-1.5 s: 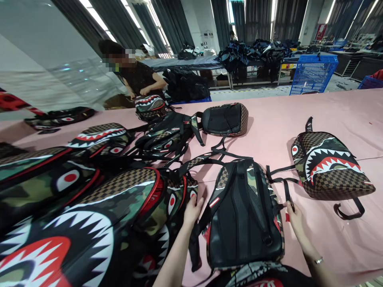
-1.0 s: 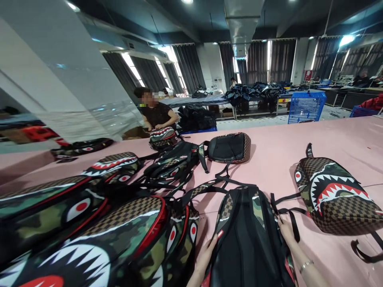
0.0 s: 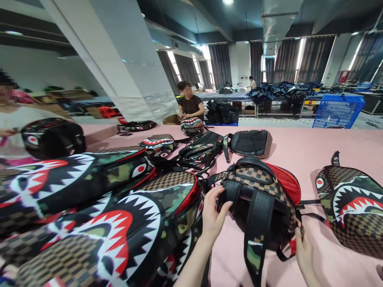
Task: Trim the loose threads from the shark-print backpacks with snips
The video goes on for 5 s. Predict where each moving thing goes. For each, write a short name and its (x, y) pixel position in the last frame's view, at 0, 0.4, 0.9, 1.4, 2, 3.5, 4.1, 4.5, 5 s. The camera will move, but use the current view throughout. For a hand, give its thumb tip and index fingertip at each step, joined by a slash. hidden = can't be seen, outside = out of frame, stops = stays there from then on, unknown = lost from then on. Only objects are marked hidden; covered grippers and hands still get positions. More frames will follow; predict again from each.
shark-print checkered camo backpack: (259, 209) (259, 205) (253, 208) (253, 206) (269, 213) (274, 210) (275, 209) (282, 212) (259, 212)
thread snips with red ribbon: (301, 230) (317, 224) (276, 199) (264, 205) (309, 190) (272, 212) (296, 213) (328, 192) (279, 242)
left hand: (228, 201)/(222, 190) (233, 181)/(233, 182) (224, 186)/(225, 193) (224, 189)/(224, 195) (241, 206)/(246, 195) (256, 202)/(255, 209) (260, 208)/(262, 213) (277, 200)/(272, 179) (243, 172)/(246, 162)
right hand: (298, 229)/(297, 221) (310, 220)/(304, 212) (278, 203)/(273, 190) (264, 201)/(260, 183) (308, 190)/(299, 178) (274, 218)/(272, 213) (298, 223)/(298, 216) (326, 190)/(321, 186) (279, 238)/(276, 238)

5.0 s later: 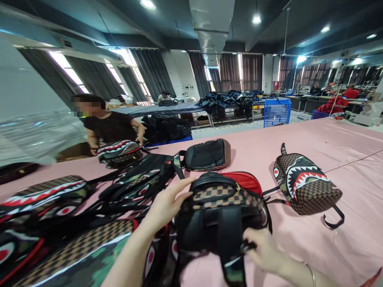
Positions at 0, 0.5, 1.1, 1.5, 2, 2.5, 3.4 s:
shark-print checkered camo backpack: (221, 227) (218, 218) (223, 214) (224, 214) (222, 212) (221, 215) (224, 211)
thread snips with red ribbon: (248, 246) (250, 243) (246, 218) (242, 221) (253, 223) (258, 220) (243, 220)
left hand: (195, 193)/(198, 181) (231, 228)/(226, 211) (226, 204)/(227, 209) (230, 206)/(230, 211) (216, 204)/(215, 203) (234, 207)/(232, 212) (218, 206)/(221, 214)
right hand: (246, 242)/(244, 244) (245, 248)/(243, 245) (248, 224)/(247, 219) (243, 225)/(242, 221) (251, 226)/(251, 222) (253, 220)/(253, 216) (243, 226)/(242, 221)

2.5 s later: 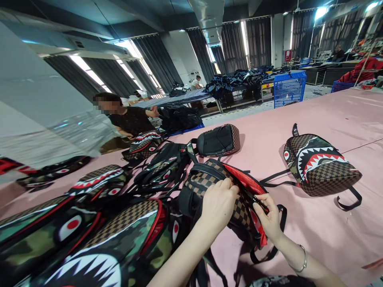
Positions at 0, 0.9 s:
thread snips with red ribbon: (261, 204) (245, 204)
left hand: (235, 193)/(234, 196) (217, 192)/(221, 200)
right hand: (256, 204)/(256, 200) (245, 210)/(245, 205)

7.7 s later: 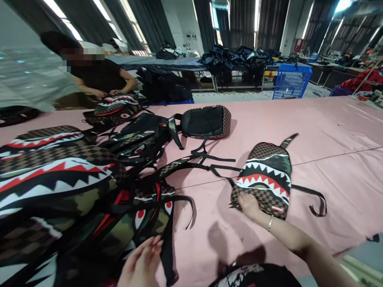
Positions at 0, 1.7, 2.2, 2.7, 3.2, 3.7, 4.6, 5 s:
shark-print checkered camo backpack: (264, 180) (225, 208) (229, 203) (228, 201) (227, 202) (229, 202) (231, 205) (231, 206)
thread snips with red ribbon: hidden (275, 218) (278, 229) (271, 241) (268, 235) (273, 226) (266, 225) (265, 226)
right hand: (248, 200)/(244, 197) (277, 223)/(274, 226) (281, 234)/(276, 238) (267, 241)/(269, 246) (266, 236)/(266, 238) (273, 230)/(271, 233) (272, 224)/(267, 223) (272, 224)/(268, 224)

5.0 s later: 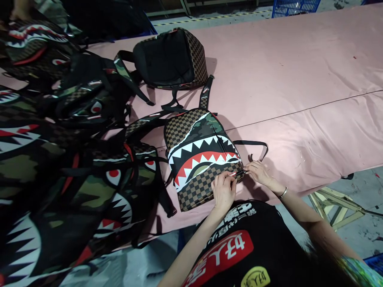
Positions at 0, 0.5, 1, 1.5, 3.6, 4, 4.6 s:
thread snips with red ribbon: (241, 173) (241, 173) (239, 173) (231, 175) hidden (226, 185) (235, 180)
left hand: (234, 180)/(234, 182) (229, 183)/(230, 189) (221, 181)/(221, 183) (220, 181)/(221, 183) (219, 178)/(220, 181) (222, 180)/(222, 183) (219, 185)/(219, 183)
right hand: (247, 171)/(244, 172) (248, 172)/(246, 171) (244, 173)/(243, 173) (241, 174)/(236, 177) unknown

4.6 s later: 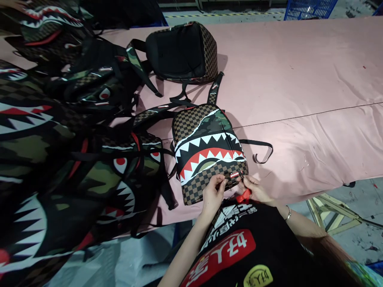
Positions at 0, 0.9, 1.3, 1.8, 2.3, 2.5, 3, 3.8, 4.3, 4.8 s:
shark-print checkered camo backpack: (208, 154) (207, 153) (207, 153) (207, 153) (207, 153) (207, 153) (207, 158) (204, 163) (193, 173) (196, 164)
thread snips with red ribbon: (242, 178) (250, 167) (249, 167) (243, 169) (239, 170) (240, 170) (248, 165) (237, 174) (230, 147) (225, 131)
left hand: (225, 181)/(225, 179) (243, 196)/(243, 201) (241, 195)/(243, 198) (242, 195)/(243, 197) (240, 195)/(242, 197) (236, 195)/(238, 198) (182, 192)/(172, 184) (182, 198)/(172, 190) (200, 150)/(203, 148) (212, 130)/(214, 130)
right hand: (245, 179)/(240, 180) (252, 169)/(251, 170) (253, 168)/(252, 168) (246, 169)/(243, 170) (241, 170)/(239, 171) (242, 170)/(239, 171) (249, 167)/(248, 167) (233, 176)/(231, 168) (230, 149)/(228, 146) (227, 133)/(225, 132)

